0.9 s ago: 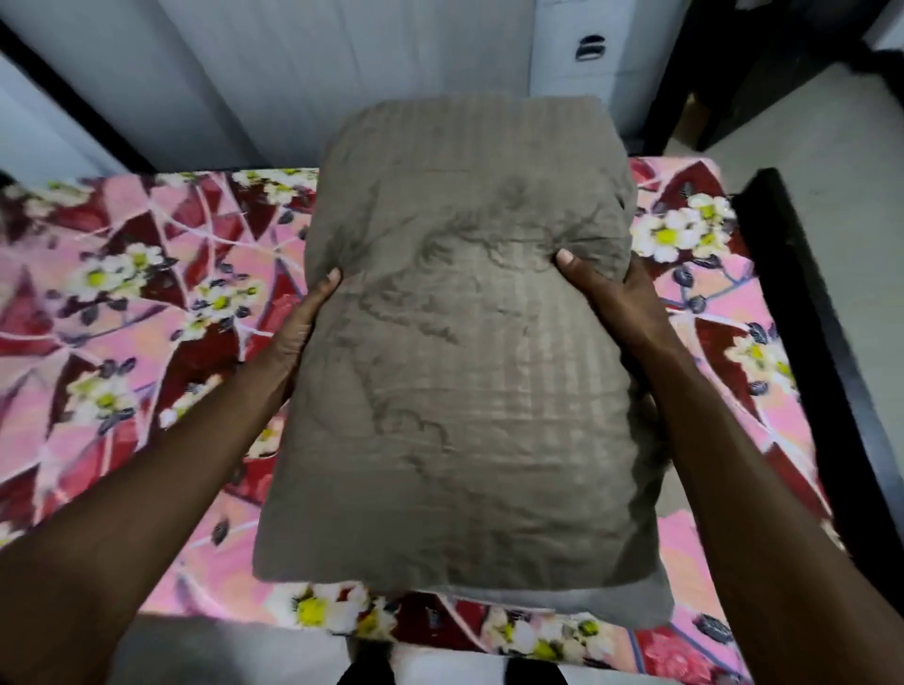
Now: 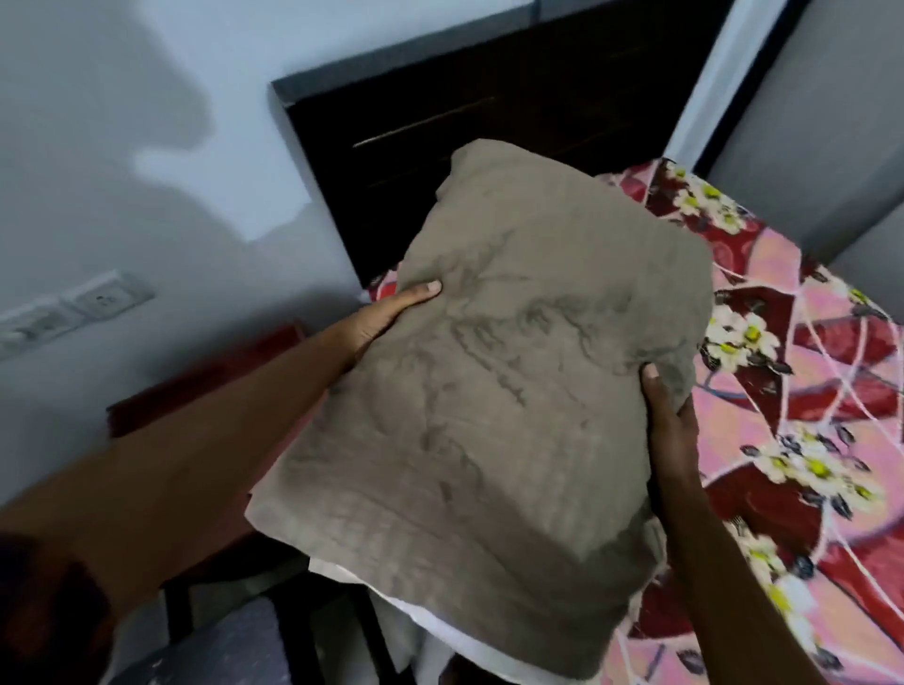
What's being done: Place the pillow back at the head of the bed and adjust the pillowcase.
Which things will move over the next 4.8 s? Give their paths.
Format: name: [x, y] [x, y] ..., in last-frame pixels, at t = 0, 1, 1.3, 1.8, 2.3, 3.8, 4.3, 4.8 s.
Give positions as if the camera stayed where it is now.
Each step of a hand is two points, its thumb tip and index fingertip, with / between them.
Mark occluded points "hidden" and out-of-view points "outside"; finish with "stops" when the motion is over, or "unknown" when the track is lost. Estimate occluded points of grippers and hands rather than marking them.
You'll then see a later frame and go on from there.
olive-brown pillow: [501, 403] [518, 193] [512, 187] [516, 197] [533, 186] [602, 165] [605, 172] [604, 157]
olive-brown pillow: hidden hidden hidden [401, 112] [413, 89] [456, 190] [431, 212] [504, 102]
left hand: [435, 294]/[455, 299] [535, 106]/[522, 124] [527, 121]/[512, 129] [533, 128]/[511, 126] [569, 101]/[555, 99] [436, 214]/[423, 218] [383, 227]/[370, 240] [519, 140]/[499, 123]
right hand: [651, 367]/[662, 361] [593, 230]/[587, 252] [567, 211]/[547, 236] [558, 228]/[537, 245] [614, 225]/[607, 255] [539, 232]/[571, 177] [564, 214]/[601, 163] [599, 195]/[622, 201]

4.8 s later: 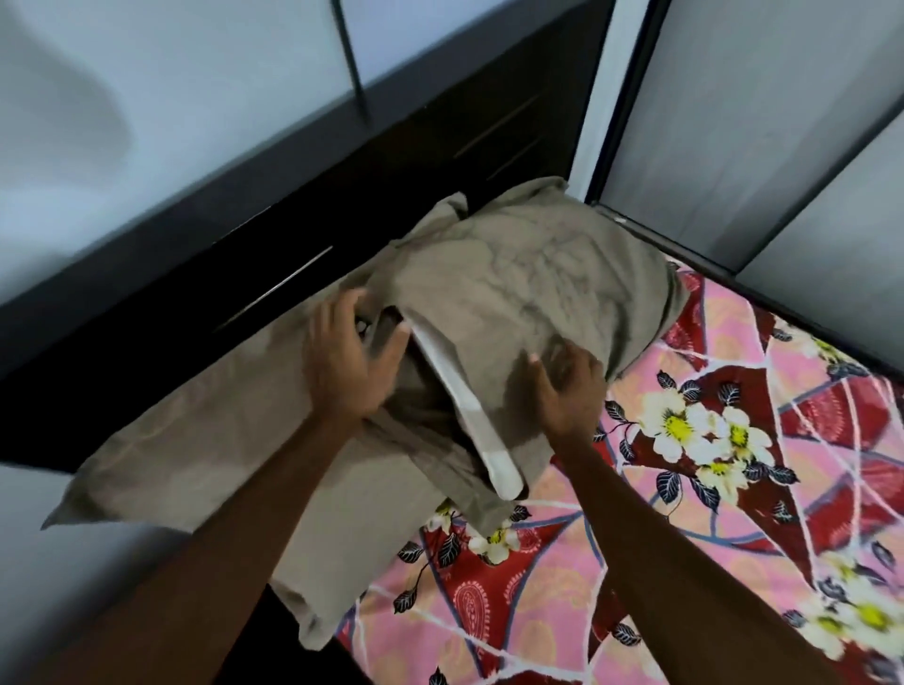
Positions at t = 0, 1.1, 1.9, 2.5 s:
olive-brown pillow: [530, 311] [709, 313] [523, 266] [517, 274]
left hand: [401, 327]/[364, 297] [548, 382]/[567, 358] [402, 264]/[421, 257] [446, 304]/[462, 271]
right hand: [534, 356]/[563, 340] [698, 170]/[718, 164] [513, 288]/[544, 277] [470, 369]/[518, 353]

